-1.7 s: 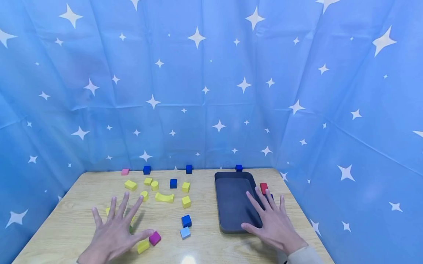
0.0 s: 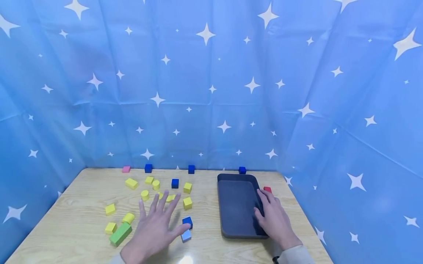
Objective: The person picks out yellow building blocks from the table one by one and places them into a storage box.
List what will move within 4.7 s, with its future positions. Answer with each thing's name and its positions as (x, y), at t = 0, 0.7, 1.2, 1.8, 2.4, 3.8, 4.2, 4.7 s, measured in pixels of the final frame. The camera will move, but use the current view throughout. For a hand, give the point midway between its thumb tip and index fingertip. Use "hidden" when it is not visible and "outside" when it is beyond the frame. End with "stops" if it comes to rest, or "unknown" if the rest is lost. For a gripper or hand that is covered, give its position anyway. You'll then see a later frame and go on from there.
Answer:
dark gray tray: (241, 205) (241, 205) (240, 206) (236, 209) (225, 213) (218, 215) stops
left hand: (191, 209) (227, 214) (229, 213) (221, 216) (211, 223) (202, 225) (201, 220) (184, 221)
right hand: (262, 199) (265, 198) (265, 198) (260, 201) (250, 203) (242, 206) stops

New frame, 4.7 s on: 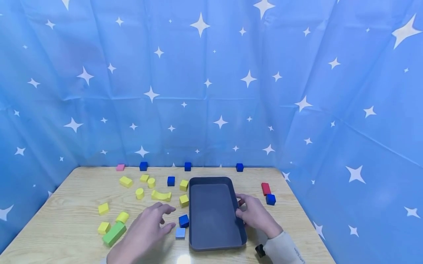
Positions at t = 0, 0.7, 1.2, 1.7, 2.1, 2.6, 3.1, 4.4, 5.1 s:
yellow half-round block: hidden hidden (136, 242) (135, 236) (140, 227) (158, 213) (179, 212) (212, 224) (216, 234)
left hand: (180, 219) (153, 241) (144, 245) (143, 240) (149, 229) (167, 215) (187, 214) (220, 227) (224, 234)

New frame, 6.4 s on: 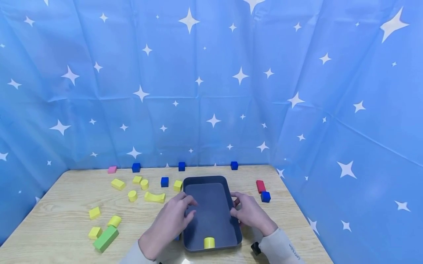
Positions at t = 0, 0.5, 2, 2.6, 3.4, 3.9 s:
yellow cube: (178, 201) (178, 201) (178, 202) (177, 202) (177, 197) (188, 200)
left hand: (201, 211) (191, 201) (185, 204) (183, 204) (184, 198) (195, 203)

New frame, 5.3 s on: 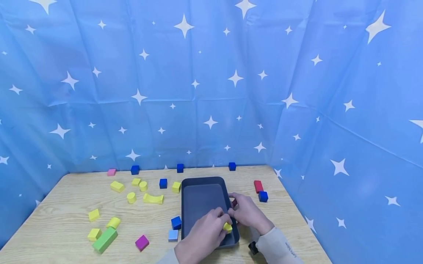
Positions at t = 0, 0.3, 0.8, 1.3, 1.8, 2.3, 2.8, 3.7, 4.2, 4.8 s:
left hand: (235, 230) (235, 231) (231, 225) (221, 216) (211, 206) (194, 194) (187, 187) (184, 186) (184, 190) (183, 190)

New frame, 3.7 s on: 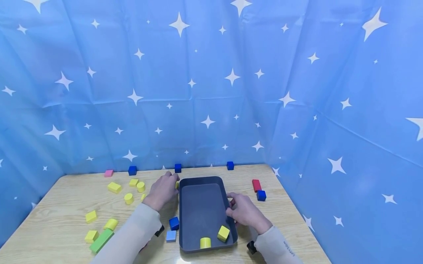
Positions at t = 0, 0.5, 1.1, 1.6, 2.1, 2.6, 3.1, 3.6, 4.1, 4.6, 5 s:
yellow cube: (176, 186) (176, 189) (175, 189) (175, 188) (183, 197) (188, 213) (189, 229) (192, 232) (193, 238) stops
left hand: (182, 186) (182, 190) (180, 190) (181, 190) (191, 199) (197, 216) (199, 232) (203, 235) (204, 233) (202, 228) (197, 219)

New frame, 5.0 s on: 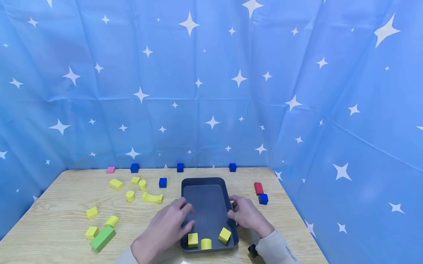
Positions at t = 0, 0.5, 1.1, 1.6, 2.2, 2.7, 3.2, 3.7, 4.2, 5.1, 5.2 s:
yellow arch block: (153, 198) (153, 198) (153, 198) (153, 198) (153, 198) (156, 200) (156, 198) (155, 196) (155, 195) (173, 195) (175, 195)
left hand: (199, 219) (188, 208) (175, 200) (166, 195) (166, 195) (161, 196) (159, 196) (159, 192) (161, 190) (177, 191) (179, 191)

